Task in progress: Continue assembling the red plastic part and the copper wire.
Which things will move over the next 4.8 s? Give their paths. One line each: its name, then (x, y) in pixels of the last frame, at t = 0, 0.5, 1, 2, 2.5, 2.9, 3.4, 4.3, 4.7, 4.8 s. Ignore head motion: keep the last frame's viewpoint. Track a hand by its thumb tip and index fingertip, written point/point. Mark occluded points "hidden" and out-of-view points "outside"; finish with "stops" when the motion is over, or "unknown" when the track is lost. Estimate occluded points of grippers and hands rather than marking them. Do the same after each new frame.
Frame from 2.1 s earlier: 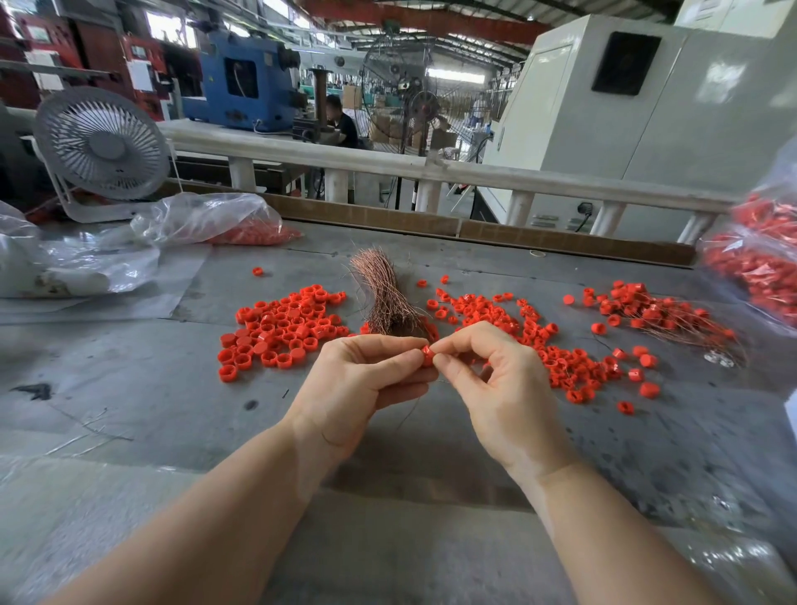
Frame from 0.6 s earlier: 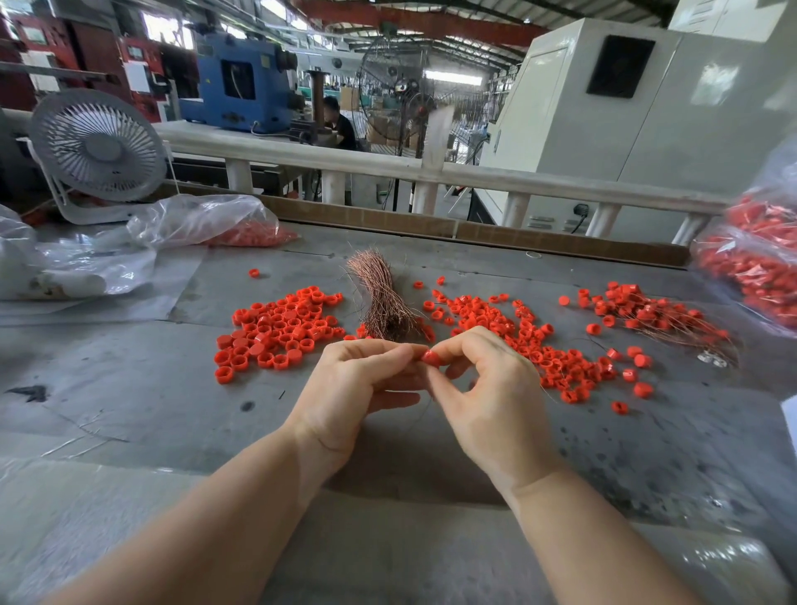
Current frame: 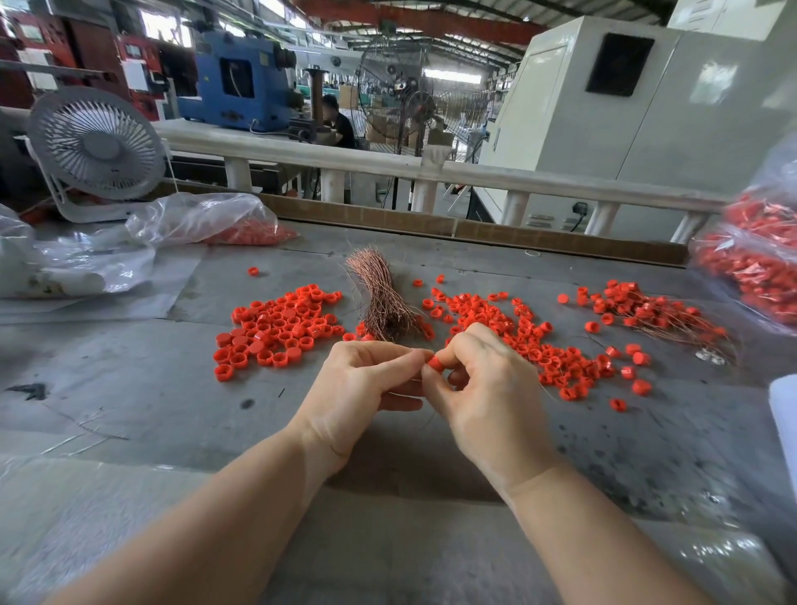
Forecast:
red plastic cap: (435, 363) (427, 360) (416, 351) (426, 340) (426, 346) stops
thin copper wire: (406, 395) (406, 386) (429, 351) (409, 304) (441, 323) (425, 321) hidden hidden hidden hidden
left hand: (420, 355)/(442, 358) (424, 355)/(428, 354) (417, 366)/(415, 337) (418, 356)/(433, 331) (424, 351)/(432, 341) (422, 348)/(439, 336) (427, 367)/(446, 338) (423, 351)/(434, 341) (421, 355)/(433, 353) (421, 354)/(433, 354)
right hand: (425, 362)/(444, 375) (425, 365)/(428, 346) (430, 359)/(423, 338) (425, 344)/(425, 344) (419, 349)/(426, 353) (427, 345)/(428, 360) (431, 347)/(434, 369) (424, 350)/(421, 332) (418, 355)/(422, 340) (418, 356)/(422, 341)

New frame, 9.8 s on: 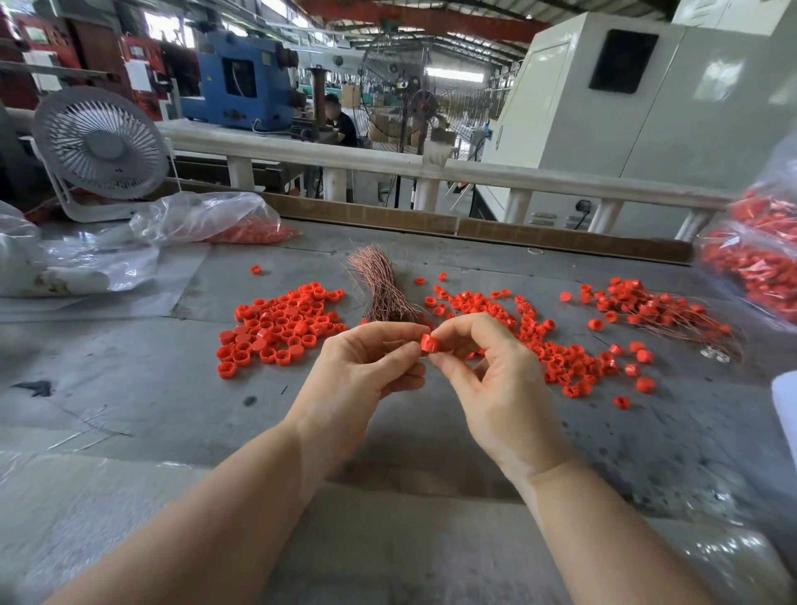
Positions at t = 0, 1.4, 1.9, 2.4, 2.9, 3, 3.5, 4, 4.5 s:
left hand: (419, 350)/(432, 335) (421, 347)/(426, 347) (423, 361)/(413, 336) (423, 362)/(410, 337) (437, 369)/(415, 342) (437, 375)/(416, 347) (436, 377)/(416, 353) (440, 367)/(439, 343) (436, 365)/(441, 347)
right hand: (428, 347)/(428, 339) (429, 355)/(421, 347) (443, 345)/(436, 331) (419, 344)/(420, 340) (424, 346)/(414, 362) (427, 345)/(418, 369) (426, 347)/(428, 379) (436, 331)/(428, 370) (434, 338)/(428, 378)

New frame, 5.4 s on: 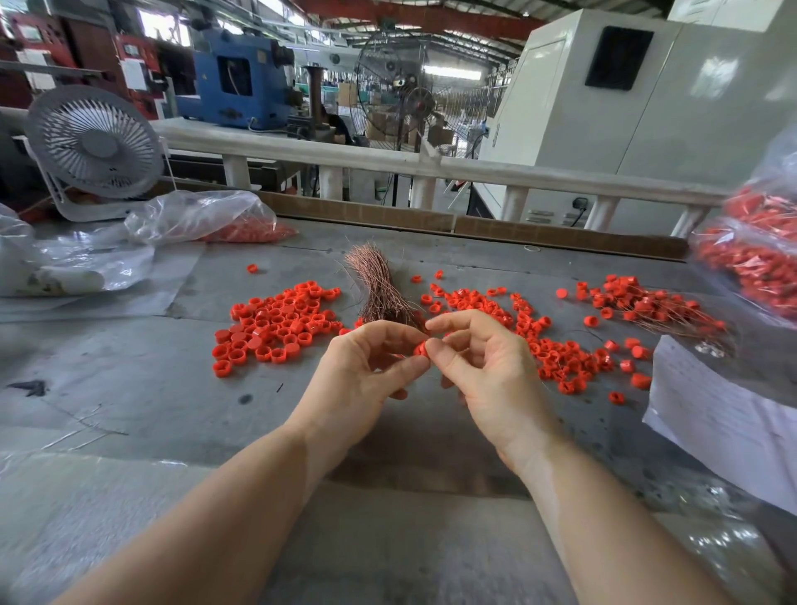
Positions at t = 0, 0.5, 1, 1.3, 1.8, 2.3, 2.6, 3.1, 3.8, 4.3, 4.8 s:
red plastic cap: (421, 349) (413, 348) (408, 346) (409, 353) (402, 354) (401, 354) (407, 358) (407, 341) (410, 342) (400, 347) (398, 348)
small red plastic insert: hidden (426, 349) (441, 369) (450, 381) stops
thin copper wire: hidden hidden (423, 364) (425, 362) (424, 363) (424, 364) (423, 362) (430, 353) (432, 351) (421, 352) (426, 353)
left hand: (429, 360)/(432, 344) (420, 356)/(423, 340) (413, 351)/(418, 336) (407, 347)/(418, 336) (398, 331)/(405, 345) (397, 329)/(406, 347) (405, 333)/(413, 348) (414, 350)/(412, 334) (410, 340)/(419, 328) (409, 344)/(414, 343) (415, 350)/(420, 355)
right hand: (422, 340)/(422, 336) (418, 348)/(429, 352) (446, 367)/(442, 369) (457, 354)/(447, 351) (450, 347)/(458, 364) (434, 368)/(422, 337) (421, 362)/(399, 338) (449, 329)/(437, 329) (450, 327)/(437, 325) (430, 342)/(421, 335) (431, 346)/(429, 350)

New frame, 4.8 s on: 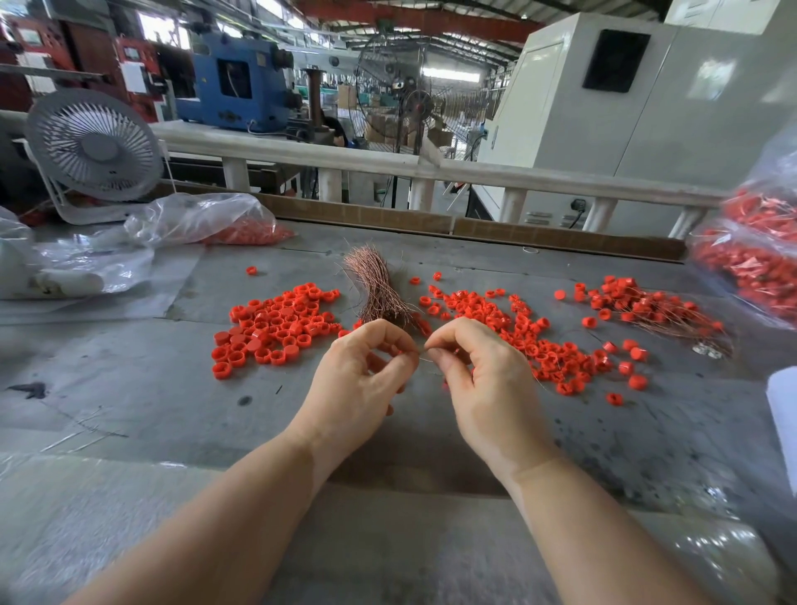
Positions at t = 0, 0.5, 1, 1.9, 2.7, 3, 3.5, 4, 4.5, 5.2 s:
red plastic cap: (396, 351) (398, 349) (399, 354) (391, 345) (416, 342) (424, 346) (426, 344) stops
thin copper wire: (423, 355) (425, 358) (424, 355) (423, 340) (434, 346) (436, 343) (439, 345) (436, 348) (440, 352) (440, 361)
left hand: (413, 352)/(418, 357) (409, 350)/(417, 349) (413, 357)/(419, 357) (400, 344)/(408, 342) (419, 350)/(422, 336) (428, 355)/(432, 335) stops
right hand: (429, 348)/(426, 353) (437, 345)/(430, 350) (425, 350)/(425, 358) (441, 340)/(437, 346) (456, 336)/(442, 337) (445, 339)/(434, 341) (450, 337)/(438, 338) (439, 343)/(431, 344) stops

